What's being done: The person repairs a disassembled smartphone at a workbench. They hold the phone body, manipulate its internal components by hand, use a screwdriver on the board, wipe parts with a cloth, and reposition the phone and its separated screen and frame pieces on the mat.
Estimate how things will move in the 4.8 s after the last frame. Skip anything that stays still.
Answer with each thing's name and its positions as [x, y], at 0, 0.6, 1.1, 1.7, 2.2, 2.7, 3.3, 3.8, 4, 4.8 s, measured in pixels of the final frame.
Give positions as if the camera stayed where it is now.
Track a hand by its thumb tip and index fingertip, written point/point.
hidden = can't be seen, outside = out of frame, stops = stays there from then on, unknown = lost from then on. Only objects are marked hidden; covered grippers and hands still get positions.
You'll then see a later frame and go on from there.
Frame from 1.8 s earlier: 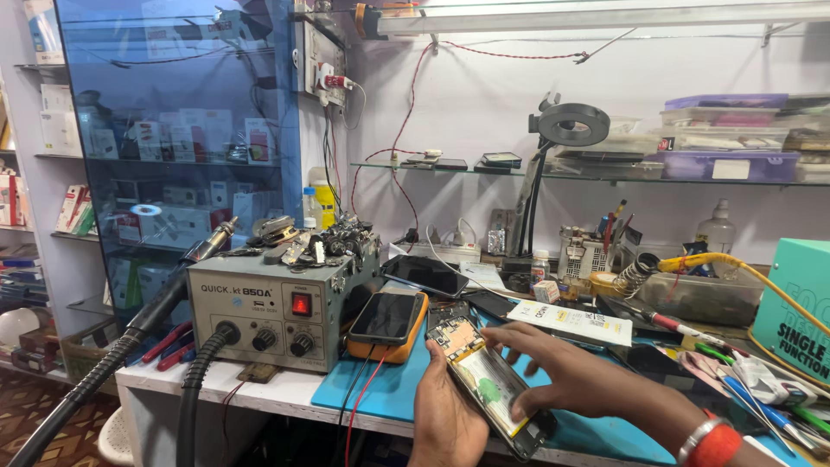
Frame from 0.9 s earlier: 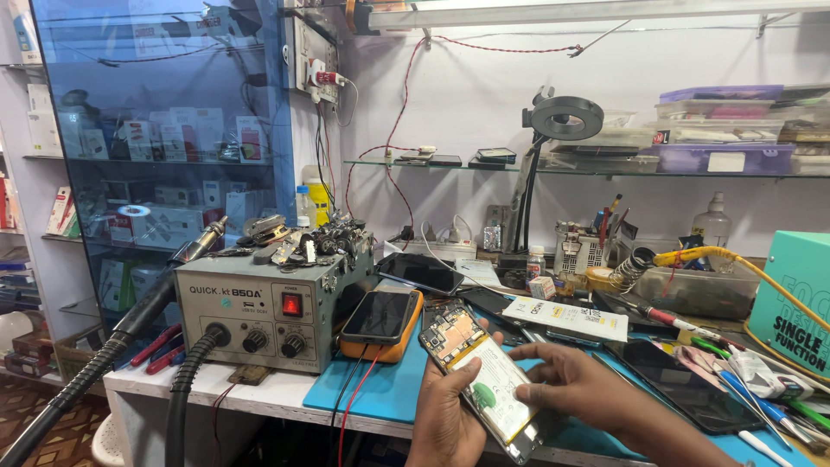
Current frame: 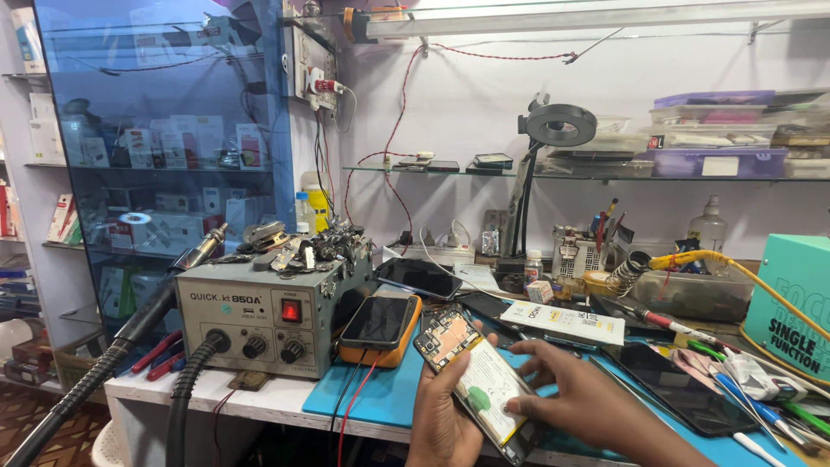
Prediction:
white phone battery with green sticker: [490, 392] [522, 359] [560, 356] [486, 390] [486, 377] [489, 376] [485, 378] [487, 381] [487, 382] [502, 393]
left hand: [465, 350]/[463, 322] [413, 347]/[470, 329] [479, 372]/[462, 327] [474, 383]/[465, 326] [471, 390]/[462, 325] [470, 397]/[461, 327] [470, 387]/[462, 324] [474, 377]/[462, 327] [473, 377]/[460, 331] [485, 382]/[471, 331]
right hand: [504, 405]/[508, 350] [542, 336]/[540, 347] [567, 343]/[576, 325] [501, 391]/[481, 352] [487, 403]/[485, 381] [480, 398]/[495, 384] [491, 409]/[490, 393] [496, 408]/[492, 390] [490, 404]/[488, 382] [473, 343]/[470, 323]

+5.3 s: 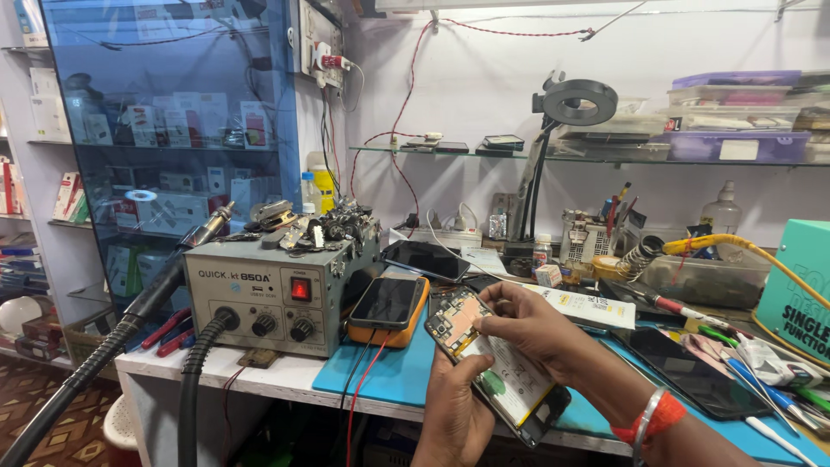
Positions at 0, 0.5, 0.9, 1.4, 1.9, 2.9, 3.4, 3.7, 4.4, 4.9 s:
opened smartphone body: [498, 367] [490, 365] [475, 350] [534, 343] [537, 352] [554, 359] [556, 382] stops
white phone battery with green sticker: [507, 376] [502, 375] [492, 359] hidden hidden [564, 356] [566, 379] stops
left hand: [489, 360]/[474, 315] [468, 342]/[463, 310] [452, 333]/[439, 311] [452, 310]/[476, 321] [463, 332]/[470, 329] [481, 364]/[489, 347] [486, 399]/[499, 381] [495, 382]/[500, 360] [465, 370]/[446, 373] [454, 368]/[447, 349]
right hand: [476, 324]/[477, 303] [471, 332]/[474, 295] [482, 414]/[488, 330] [561, 370]/[556, 345] [589, 351]/[566, 342] [596, 386]/[596, 362] [614, 416]/[595, 382] [610, 381]/[596, 372] [449, 313]/[454, 301] [459, 298]/[463, 288]

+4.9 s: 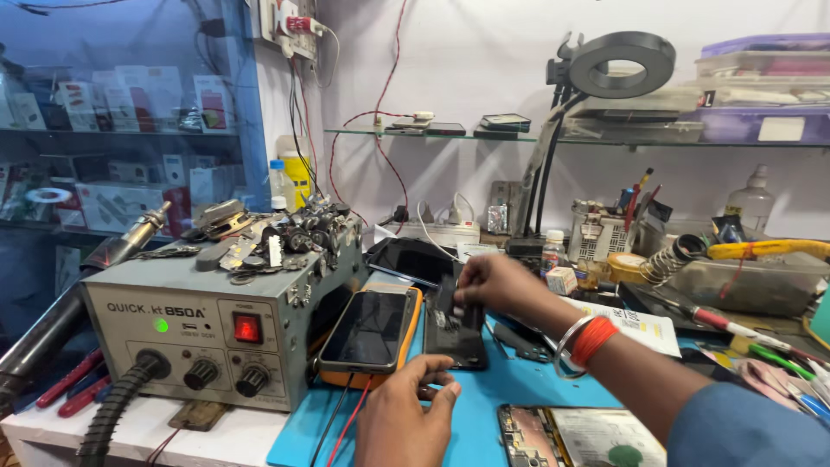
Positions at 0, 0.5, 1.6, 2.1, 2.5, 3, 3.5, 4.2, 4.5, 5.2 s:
black and silver motherboard cover: [455, 307] [564, 346] [435, 346] [437, 347] [463, 392] [461, 403] stops
small pink cloth: [776, 384] [776, 384] [776, 384] [776, 384] [776, 384] [776, 384] [776, 384] [776, 384] [776, 384] [729, 304]
blue-handled screwdriver: outside outside outside outside outside outside outside outside outside [776, 370]
tiny black camera module: hidden hidden hidden hidden [503, 351] [473, 381] [470, 384] hidden hidden hidden
left hand: [455, 389]/[445, 365] [467, 387]/[452, 364] [420, 361]/[414, 349] [417, 363]/[415, 352] [444, 392]/[442, 378] [469, 387]/[457, 377] [470, 394]/[456, 378] [459, 412]/[447, 388] [451, 419]/[442, 398] [471, 392]/[456, 386]
right hand: [456, 300]/[461, 288] [547, 316]/[534, 317] [483, 354]/[475, 346] [482, 356]/[478, 358] [501, 346]/[497, 355] [484, 376]/[474, 377] [483, 386]/[472, 374] [478, 379]/[466, 365] [667, 296]/[670, 297] [744, 297]/[732, 294]

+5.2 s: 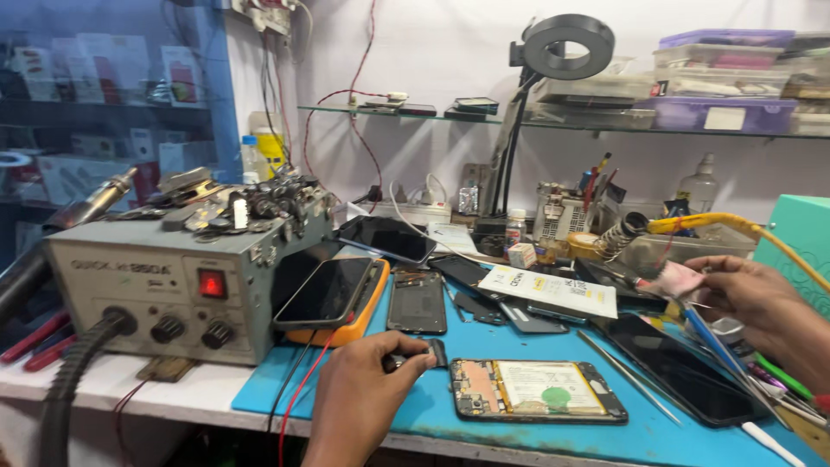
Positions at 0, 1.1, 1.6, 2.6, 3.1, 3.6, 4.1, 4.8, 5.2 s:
small pink cloth: [674, 282] [699, 260] [716, 230] [750, 172] [769, 240] [583, 363] [521, 354] [488, 356] [535, 351]
blue-handled screwdriver: [711, 340] [719, 331] [737, 326] [728, 377] [776, 365] stops
left hand: [432, 356]/[419, 352] [431, 352]/[422, 349] [428, 355]/[423, 350] [737, 343]/[703, 341] [712, 313]/[697, 330] [460, 331]/[449, 317] [476, 352]/[475, 336] [463, 350]/[470, 346] [465, 351]/[473, 345]
right hand: [689, 275]/[680, 274] [716, 240]/[696, 247] [748, 199]/[733, 209] [774, 146]/[762, 174] [803, 200]/[742, 199] [587, 336]/[599, 339] [502, 344]/[494, 332] [485, 351]/[478, 338] [508, 352]/[491, 347]

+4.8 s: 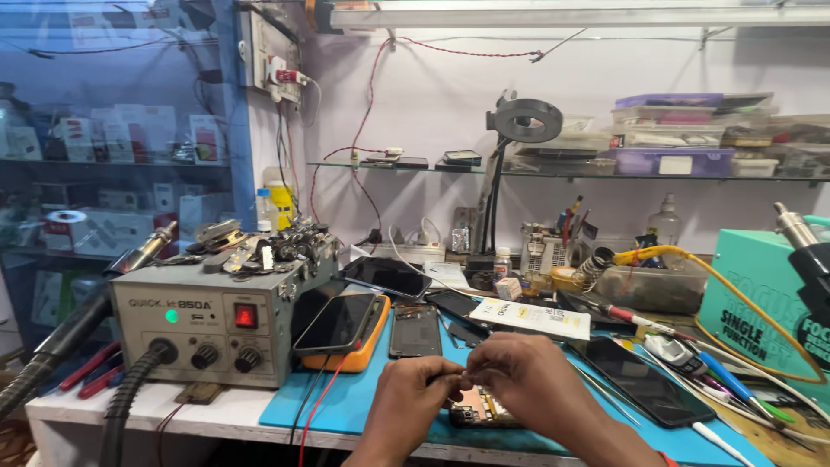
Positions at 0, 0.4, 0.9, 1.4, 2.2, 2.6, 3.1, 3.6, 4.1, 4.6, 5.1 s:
small pink cloth: [477, 377] [512, 374] [558, 370] [608, 366] stops
left hand: [457, 378]/[464, 375] [459, 379]/[467, 374] [471, 380]/[476, 376] [466, 382]/[466, 368] [438, 351]/[436, 333] stops
right hand: [477, 377]/[470, 365] [499, 379]/[483, 374] [540, 339]/[536, 331] [478, 365]/[474, 364] [467, 405]/[466, 404] [477, 401]/[464, 399] [490, 408]/[464, 400] [498, 411]/[466, 402] [495, 410]/[463, 401] [501, 407]/[461, 398] [498, 401]/[460, 393]

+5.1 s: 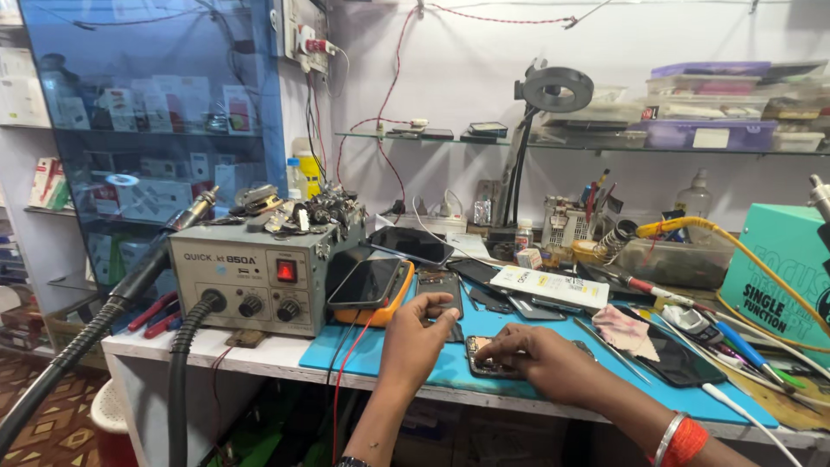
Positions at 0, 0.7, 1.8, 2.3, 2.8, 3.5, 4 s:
left hand: [456, 311]/[451, 300] [460, 311]/[454, 297] [455, 363]/[467, 350] [476, 413]/[491, 391] [483, 429]/[491, 409] [468, 416]/[489, 391] [460, 413]/[475, 377]
right hand: [515, 366]/[477, 357] [502, 369]/[480, 355] [521, 370]/[490, 366] [527, 395]/[500, 381] [549, 429]/[506, 393] [546, 397]/[493, 378] [631, 398]/[630, 384]

